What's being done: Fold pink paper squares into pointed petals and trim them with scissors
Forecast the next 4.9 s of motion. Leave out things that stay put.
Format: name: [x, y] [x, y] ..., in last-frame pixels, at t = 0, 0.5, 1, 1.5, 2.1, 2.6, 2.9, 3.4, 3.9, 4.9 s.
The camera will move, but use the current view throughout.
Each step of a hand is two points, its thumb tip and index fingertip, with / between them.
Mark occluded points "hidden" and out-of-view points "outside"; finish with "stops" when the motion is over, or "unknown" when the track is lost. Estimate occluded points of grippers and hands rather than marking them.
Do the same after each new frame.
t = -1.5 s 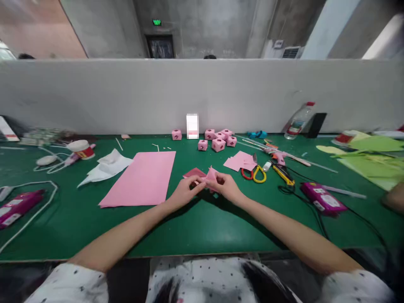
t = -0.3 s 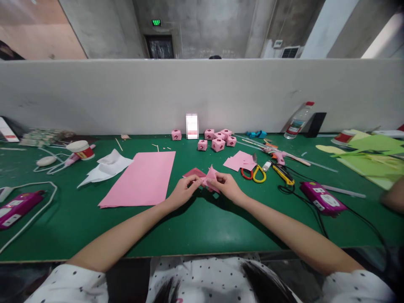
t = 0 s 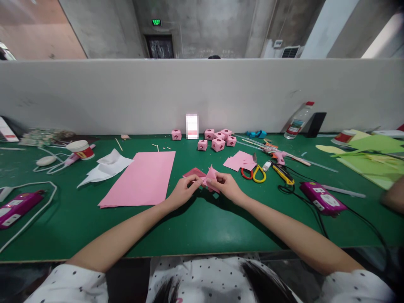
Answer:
pink folded paper square: [210, 179] [209, 179] [209, 179] [208, 179] [209, 180] [210, 181] [210, 182] [212, 184] [212, 185] [204, 191]
left hand: [202, 180]/[203, 187] [204, 183]/[202, 187] [201, 182]/[200, 186] [200, 181]/[199, 185] [202, 185]/[202, 188] [203, 186]/[201, 189] [203, 186]/[201, 189] [204, 188]/[202, 192] [204, 189]/[203, 192] [207, 185]/[204, 191]
right hand: [207, 181]/[206, 184] [206, 182]/[206, 184] [208, 182]/[210, 184] [209, 182]/[212, 184] [209, 180]/[210, 182] [210, 178]/[208, 178] [211, 176]/[209, 175] [211, 174]/[209, 175] [213, 173]/[210, 175] [211, 173]/[205, 177]

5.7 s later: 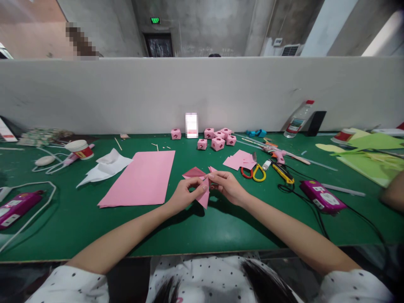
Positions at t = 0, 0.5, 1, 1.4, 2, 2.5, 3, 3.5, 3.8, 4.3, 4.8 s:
pink folded paper square: [204, 191] [204, 191] [199, 184] [199, 184] [206, 183] [207, 183] [205, 182] stops
left hand: [206, 186]/[204, 192] [207, 187]/[204, 192] [203, 179]/[204, 182] [202, 177]/[203, 181] [204, 182]/[203, 183] [204, 182]/[204, 186] [201, 179]/[201, 182] [201, 180]/[201, 181] [204, 184]/[204, 184] stops
right hand: [210, 176]/[205, 178] [211, 175]/[205, 177] [206, 180]/[205, 182] [202, 183]/[203, 184] [207, 181]/[206, 183] [206, 181]/[206, 183] [212, 179]/[211, 180] [213, 179]/[211, 181] [210, 184]/[208, 185] [211, 183]/[209, 183] [209, 186]/[206, 183]

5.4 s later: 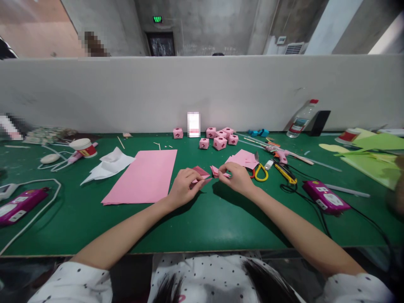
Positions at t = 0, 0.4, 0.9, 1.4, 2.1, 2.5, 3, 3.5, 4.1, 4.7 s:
pink folded paper square: [205, 181] [206, 180] [206, 179] [205, 180] [205, 178] [204, 177] [205, 176] [205, 179] [204, 177] [209, 173]
left hand: [204, 181]/[202, 183] [204, 183]/[204, 184] [204, 183]/[204, 184] [197, 177]/[196, 181] [195, 175]/[193, 178] [193, 175]/[192, 178] [195, 175]/[197, 170] [204, 182]/[204, 183] [201, 175]/[201, 178] [208, 181]/[206, 183]
right hand: [219, 173]/[220, 175] [210, 184]/[209, 183] [209, 185]/[207, 182] [213, 182]/[213, 183] [215, 179]/[216, 182] [216, 179]/[217, 182] [217, 177]/[218, 181] [208, 184]/[208, 183] [222, 170]/[223, 173] [214, 169]/[214, 176]

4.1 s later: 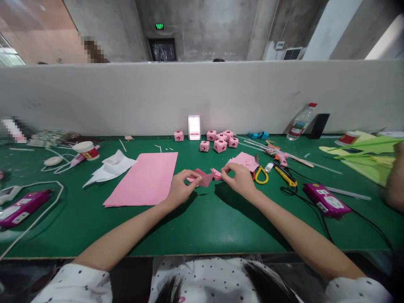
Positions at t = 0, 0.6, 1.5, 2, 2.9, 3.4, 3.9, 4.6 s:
pink folded paper square: [205, 179] [209, 176] [196, 170] [197, 173] [199, 190] [196, 191] stops
left hand: [202, 178]/[201, 180] [209, 184]/[206, 185] [204, 178]/[204, 184] [207, 181]/[207, 185] [208, 189]/[208, 192] [205, 182]/[204, 187] [206, 184]/[204, 189] [207, 185]/[205, 190]
right hand: [222, 172]/[223, 176] [215, 171]/[215, 178] [206, 189]/[206, 186] [207, 188]/[208, 185] [209, 191]/[210, 191] [210, 188]/[207, 184] stops

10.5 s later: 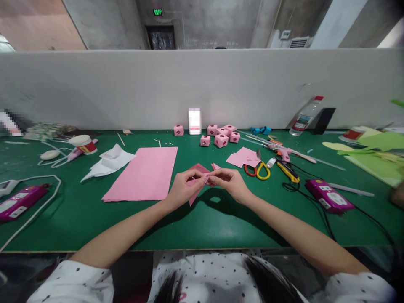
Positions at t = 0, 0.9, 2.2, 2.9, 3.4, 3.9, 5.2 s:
pink folded paper square: [198, 188] [197, 190] [199, 188] [198, 188] [198, 188] [199, 188] [210, 165]
left hand: [206, 178]/[207, 181] [208, 177]/[208, 182] [208, 178]/[209, 179] [207, 177]/[207, 179] [208, 177]/[209, 179] [208, 177]/[209, 179] [201, 173]/[200, 177]
right hand: [211, 179]/[207, 177] [214, 178]/[209, 177] [211, 176]/[209, 176] [212, 177]/[209, 176] [211, 178]/[209, 176] [213, 173]/[209, 176] [224, 162]/[223, 164]

